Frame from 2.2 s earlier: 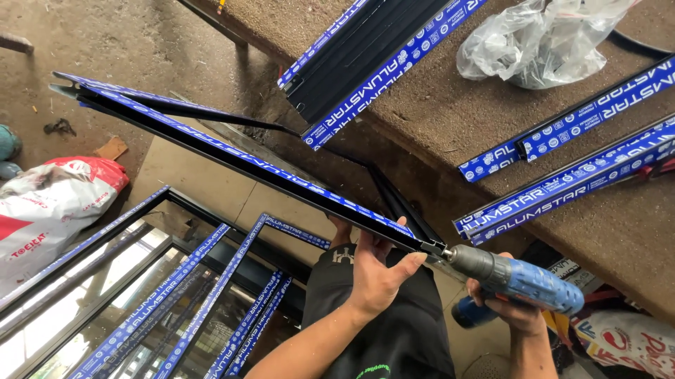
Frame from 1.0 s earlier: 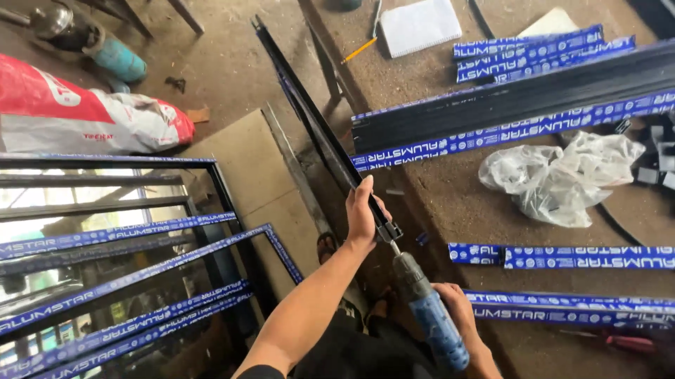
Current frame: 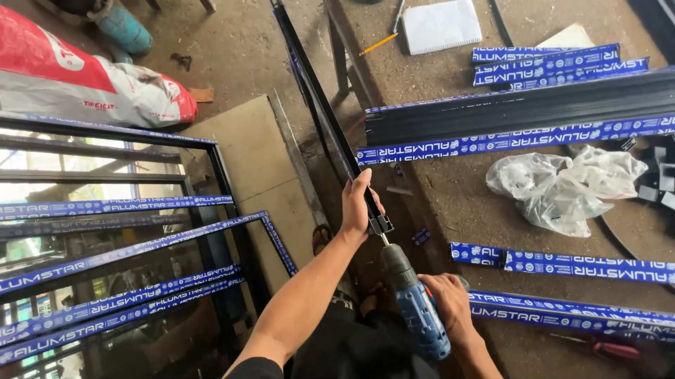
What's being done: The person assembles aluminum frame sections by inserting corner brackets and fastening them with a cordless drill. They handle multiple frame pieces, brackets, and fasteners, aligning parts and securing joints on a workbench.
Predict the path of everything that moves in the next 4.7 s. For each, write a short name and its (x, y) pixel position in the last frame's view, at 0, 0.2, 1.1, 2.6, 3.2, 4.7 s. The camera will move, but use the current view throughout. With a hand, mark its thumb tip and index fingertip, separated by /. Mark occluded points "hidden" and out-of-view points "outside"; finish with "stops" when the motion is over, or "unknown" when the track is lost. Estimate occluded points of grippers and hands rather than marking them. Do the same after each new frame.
black aluminum frame with blue tape: (325, 121) (328, 122) (333, 112) (321, 98) (260, 41) (272, 134)
blue cordless drill: (415, 303) (411, 303) (398, 297) (376, 300) (414, 306) (505, 219)
left hand: (368, 173)/(371, 184) (369, 174)/(372, 183) (366, 165)/(366, 182) (345, 153)/(352, 167) (270, 75)/(276, 95) (104, 74)/(146, 73)
right hand: (413, 298)/(420, 276) (413, 291)/(418, 272) (406, 278)/(405, 264) (391, 295)/(387, 273) (424, 303)/(417, 313) (393, 205)/(400, 193)

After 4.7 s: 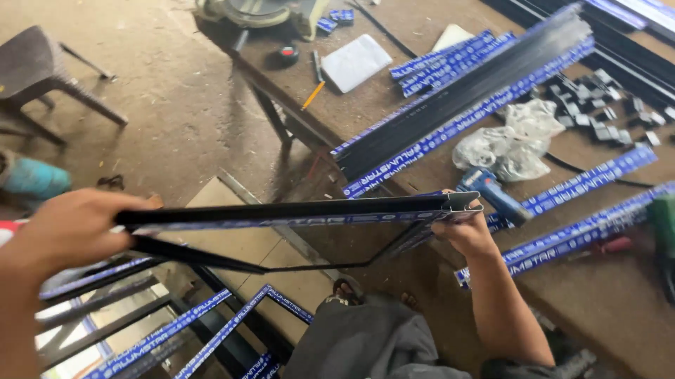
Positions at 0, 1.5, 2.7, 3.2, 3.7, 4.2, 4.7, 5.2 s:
black aluminum frame with blue tape: (295, 215) (390, 130) (400, 133) stops
left hand: (125, 237)/(159, 216) (463, 180)/(442, 176) (456, 214)/(430, 211) (531, 243)/(525, 238) (507, 260)/(499, 257) (510, 265)/(505, 264) (551, 228)/(549, 226) (499, 259)/(494, 261)
right hand: (433, 223)/(431, 211) (452, 205)/(457, 189) (532, 167)/(525, 164) (525, 164)/(526, 159) (530, 168)/(534, 172) (548, 164)/(552, 168) (547, 239)/(548, 216) (613, 133)/(625, 121)

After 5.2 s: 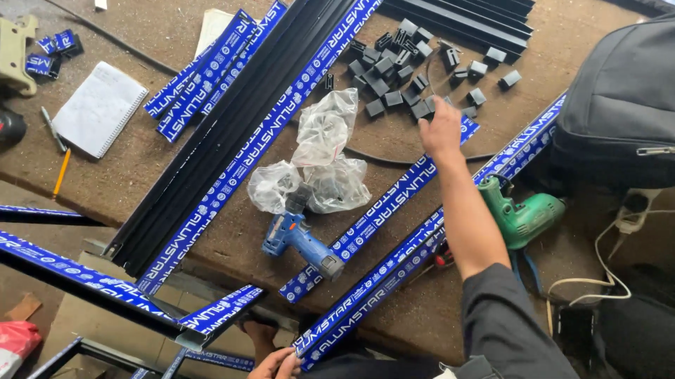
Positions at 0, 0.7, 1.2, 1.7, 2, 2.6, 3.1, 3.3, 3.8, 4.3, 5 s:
blue cordless drill: (293, 236) (293, 236) (293, 236) (293, 236) (293, 236) (293, 236) (293, 236) (293, 236) (285, 237) (350, 312) (384, 359)
small black corner bracket: hidden hidden hidden (412, 28) (353, 42) (185, 340) (186, 351) (188, 345) stops
left hand: (296, 352)/(299, 350) (307, 335)/(305, 332) (303, 312)/(302, 316) unknown
right hand: (417, 121)/(428, 101) (395, 103)/(387, 74) (394, 79)/(388, 73) (395, 41)/(405, 29) (351, 36)/(348, 31) (181, 377)/(156, 334) outside/(159, 357) outside/(134, 368) (295, 257)/(302, 224) (324, 356)/(319, 302) (354, 378)/(352, 372)

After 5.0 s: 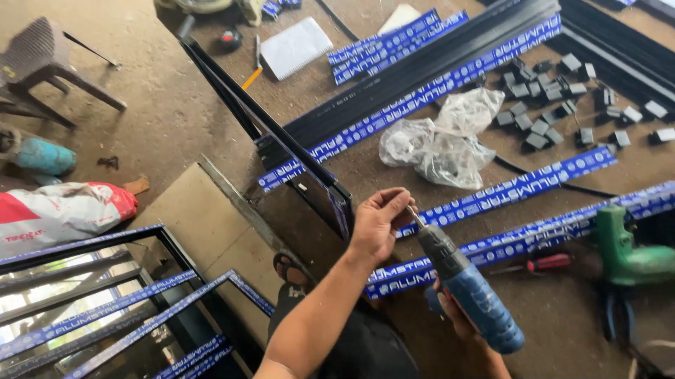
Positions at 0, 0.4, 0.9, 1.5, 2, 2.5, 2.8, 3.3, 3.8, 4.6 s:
black aluminum frame with blue tape: (264, 118) (264, 118) (264, 118) (264, 118) (264, 118) (262, 120) (257, 133) (254, 147) stops
blue cordless drill: (472, 290) (459, 299) (450, 297) (415, 283) (406, 269) (406, 273) (384, 290) (359, 287) stops
small black corner bracket: (341, 194) (341, 194) (341, 194) (341, 194) (341, 194) (338, 199) (331, 222) (322, 234) (319, 234) (316, 232)
left hand: (407, 197)/(404, 191) (407, 204)/(404, 197) (396, 212)/(400, 216) (355, 214)/(359, 207) (320, 210)/(333, 216) (310, 164)/(322, 179) (304, 187)/(319, 194) (298, 199)/(313, 206) stops
right hand: (440, 293)/(439, 287) (447, 286)/(439, 283) (452, 279)/(439, 293) (397, 289)/(402, 274) (395, 270)/(392, 264) (403, 261)/(396, 257) (385, 287)/(381, 261) (367, 306)/(365, 270) (371, 305)/(367, 269) (373, 283)/(364, 266)

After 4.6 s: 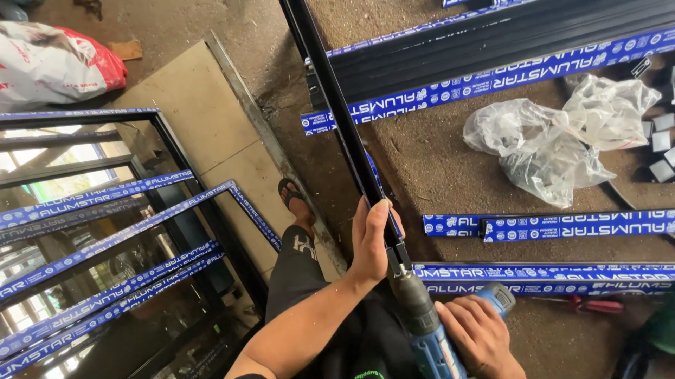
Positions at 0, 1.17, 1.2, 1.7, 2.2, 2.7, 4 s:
black aluminum frame with blue tape: (340, 116) (344, 116) (344, 115) (345, 113) (340, 94) (331, 84) (276, 83)
blue cordless drill: (430, 337) (434, 335) (434, 335) (434, 333) (440, 330) (433, 322) (528, 223)
small black corner bracket: (398, 257) (400, 251) (400, 250) (401, 251) (406, 243) (400, 245) (346, 230)
left hand: (384, 207)/(395, 218) (385, 200)/(396, 219) (385, 199)/(395, 217) (385, 196)/(389, 218) (389, 194)/(396, 205) (385, 193)/(389, 207) (315, 129)/(318, 138)
right hand: (444, 326)/(438, 303) (448, 318)/(439, 295) (448, 319)/(440, 296) (453, 319)/(440, 294) (462, 318)/(448, 293) (448, 307)/(440, 286) (531, 254)/(555, 212)

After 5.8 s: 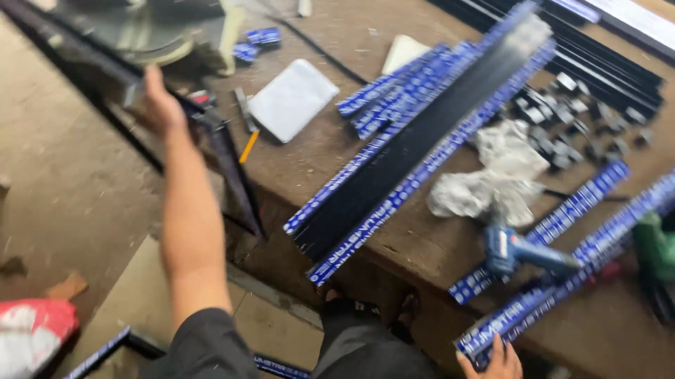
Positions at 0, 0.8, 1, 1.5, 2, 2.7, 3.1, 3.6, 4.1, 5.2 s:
black aluminum frame with blue tape: (132, 84) (282, 188) stops
green electric drill: (656, 253) (656, 253) (656, 253) (656, 253) outside outside stops
red-handled screwdriver: (605, 274) (605, 274) (605, 274) (594, 279) (594, 264) stops
long blue-taped aluminum profile: (585, 253) (585, 253) (585, 253) (600, 235) (597, 273) (555, 272) (569, 239) (591, 213) (517, 195) outside
long blue-taped aluminum profile: (591, 266) (591, 266) (591, 266) (609, 245) (609, 284) (569, 285) (596, 255) (613, 231) (559, 206) (636, 207)
left hand: (150, 69)/(159, 62) (480, 305)/(477, 301) (527, 348)/(523, 303) (516, 336)/(507, 304) (544, 376)/(523, 346) outside outside outside/(470, 345) outside/(601, 221) outside
right hand: (459, 354)/(496, 335) (508, 344)/(538, 322) (602, 310)/(614, 300) (618, 268)/(626, 262) (637, 265)/(653, 236) (629, 241)/(612, 236) outside/(633, 219) (662, 264)/(630, 230) (496, 338)/(501, 309) outside

